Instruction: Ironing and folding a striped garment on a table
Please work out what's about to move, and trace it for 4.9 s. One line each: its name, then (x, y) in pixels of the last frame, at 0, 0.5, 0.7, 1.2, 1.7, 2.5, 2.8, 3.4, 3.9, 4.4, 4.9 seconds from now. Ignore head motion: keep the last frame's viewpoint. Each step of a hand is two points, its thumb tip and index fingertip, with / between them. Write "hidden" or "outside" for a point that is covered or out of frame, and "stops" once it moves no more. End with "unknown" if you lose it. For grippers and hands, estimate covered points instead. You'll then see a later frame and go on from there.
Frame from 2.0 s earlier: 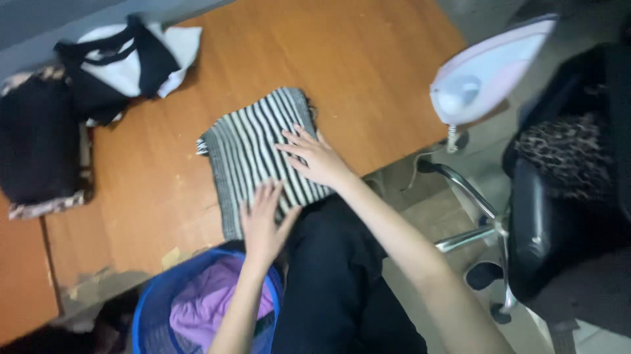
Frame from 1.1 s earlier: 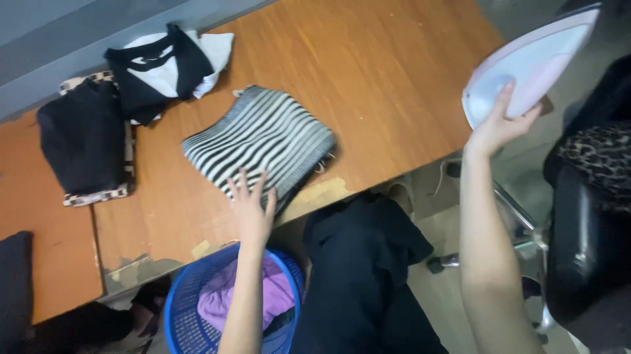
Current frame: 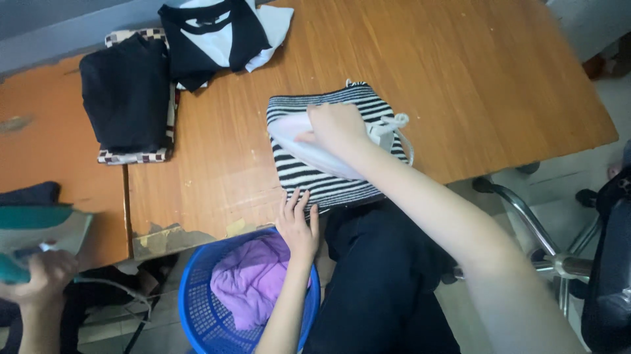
white and pink iron: (330, 143) (337, 160) (347, 172) (314, 128) (317, 136) (381, 139) (380, 125) (388, 115) (393, 107) (386, 115) (351, 161)
left hand: (315, 207)/(309, 194) (315, 207)/(306, 197) (315, 207)/(306, 196) (316, 204)/(305, 196) (314, 205)/(302, 198) (310, 208)/(303, 198) (310, 208)/(303, 199) (310, 207)/(303, 198) (307, 194)/(307, 195) (320, 170)/(311, 146) (303, 168)/(292, 145)
right hand: (299, 137)/(317, 118) (314, 165)/(327, 138) (323, 187)/(331, 151) (282, 127)/(307, 101) (290, 148)/(313, 117) (346, 129)/(385, 116) (350, 115)/(391, 100) (368, 110)/(410, 93) (368, 91)/(406, 79) (356, 101)/(396, 89) (320, 148)/(347, 127)

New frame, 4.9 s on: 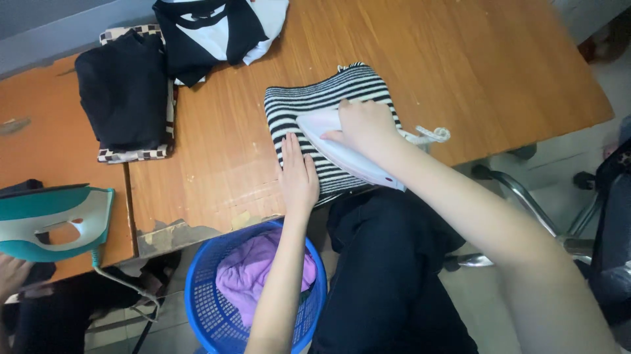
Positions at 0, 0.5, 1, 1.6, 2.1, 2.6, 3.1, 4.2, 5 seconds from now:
white and pink iron: (355, 146) (391, 152) (410, 120) (321, 122) (309, 117) (346, 160) (399, 158) (340, 148) (359, 159)
left hand: (306, 157)/(294, 134) (306, 157)/(294, 135) (327, 155)/(297, 132) (296, 153)/(274, 136) (287, 158)/(266, 140) (267, 167)/(255, 147) (310, 162)/(299, 144) (263, 165)/(261, 146) (255, 172)/(259, 145)
right hand: (323, 135)/(348, 113) (367, 138)/(401, 122) (384, 109)/(423, 93) (294, 120)/(327, 90) (274, 114)/(304, 94) (327, 174)/(338, 141) (384, 173)/(385, 135) (313, 155)/(331, 123) (340, 173)/(343, 141)

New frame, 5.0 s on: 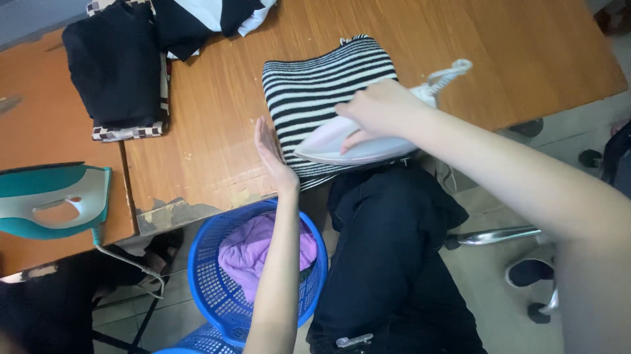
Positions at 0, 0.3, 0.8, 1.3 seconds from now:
white and pink iron: (363, 134) (406, 135) (540, 60) (618, 36)
left hand: (254, 149)/(257, 121) (267, 139)/(265, 119) (273, 138)/(274, 121) (283, 134)/(286, 121)
right hand: (343, 148)/(346, 115) (384, 147)/(399, 113) (542, 50)/(574, 51) (622, 50)/outside

